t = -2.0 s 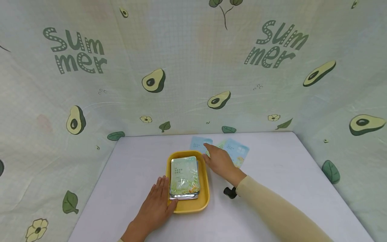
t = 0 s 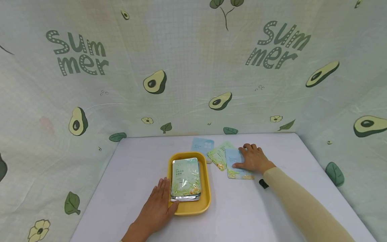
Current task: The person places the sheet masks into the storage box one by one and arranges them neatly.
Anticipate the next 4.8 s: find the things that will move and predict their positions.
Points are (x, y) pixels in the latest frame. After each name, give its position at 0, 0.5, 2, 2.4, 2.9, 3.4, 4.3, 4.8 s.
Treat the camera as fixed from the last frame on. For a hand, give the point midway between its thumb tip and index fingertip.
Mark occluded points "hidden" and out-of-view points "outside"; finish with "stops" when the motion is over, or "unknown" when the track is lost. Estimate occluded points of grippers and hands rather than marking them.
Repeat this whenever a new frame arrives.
blue sheet mask packet: (239, 163) (240, 163) (237, 166) (236, 162) (230, 158) (213, 159) (184, 174) (185, 177)
right hand: (238, 159) (241, 158) (243, 159) (243, 154) (237, 150) (219, 151) (188, 164) (190, 170)

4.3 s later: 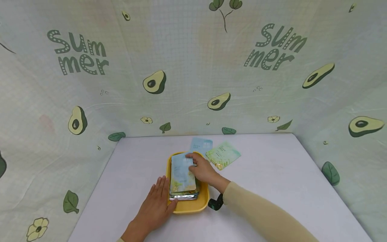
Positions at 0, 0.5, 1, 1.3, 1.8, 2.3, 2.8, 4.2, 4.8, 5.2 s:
green sheet mask packet: (223, 155) (223, 155) (223, 155) (223, 155) (225, 154) (228, 162) (232, 165) (234, 160) stops
right hand: (187, 163) (189, 169) (203, 155) (211, 160) (212, 172) (225, 182) (232, 160) (235, 155) (238, 151) (238, 151)

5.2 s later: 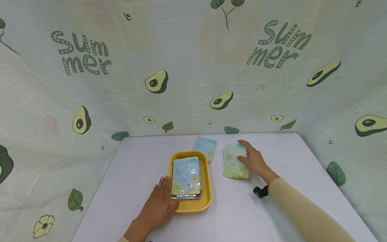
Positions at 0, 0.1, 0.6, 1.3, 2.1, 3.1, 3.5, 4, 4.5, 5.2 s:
green sheet mask packet: (236, 161) (235, 162) (237, 162) (231, 155) (209, 159) (185, 174) stops
blue sheet mask packet: (205, 147) (205, 147) (205, 147) (205, 147) (205, 147) (205, 147) (205, 147) (205, 147) (202, 146) (225, 156)
right hand: (241, 150) (240, 153) (243, 153) (239, 147) (215, 151) (189, 164) (190, 165) (210, 148) (208, 161) (234, 168)

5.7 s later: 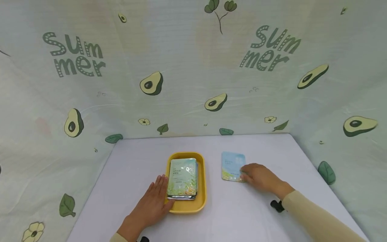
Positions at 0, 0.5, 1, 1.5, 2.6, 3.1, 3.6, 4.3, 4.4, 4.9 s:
blue sheet mask packet: (233, 166) (233, 166) (232, 166) (234, 163) (231, 159) (228, 155) (215, 152) (191, 164) (189, 166) (186, 171)
right hand: (244, 174) (238, 161) (238, 161) (240, 157) (240, 149) (237, 145) (224, 143) (196, 153) (194, 155) (191, 161)

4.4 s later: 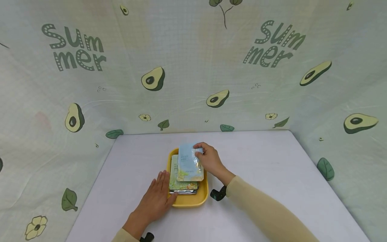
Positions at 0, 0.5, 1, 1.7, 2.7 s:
blue sheet mask packet: (190, 163) (188, 168) (184, 171) stops
right hand: (195, 152) (192, 157) (192, 158) (193, 160) unknown

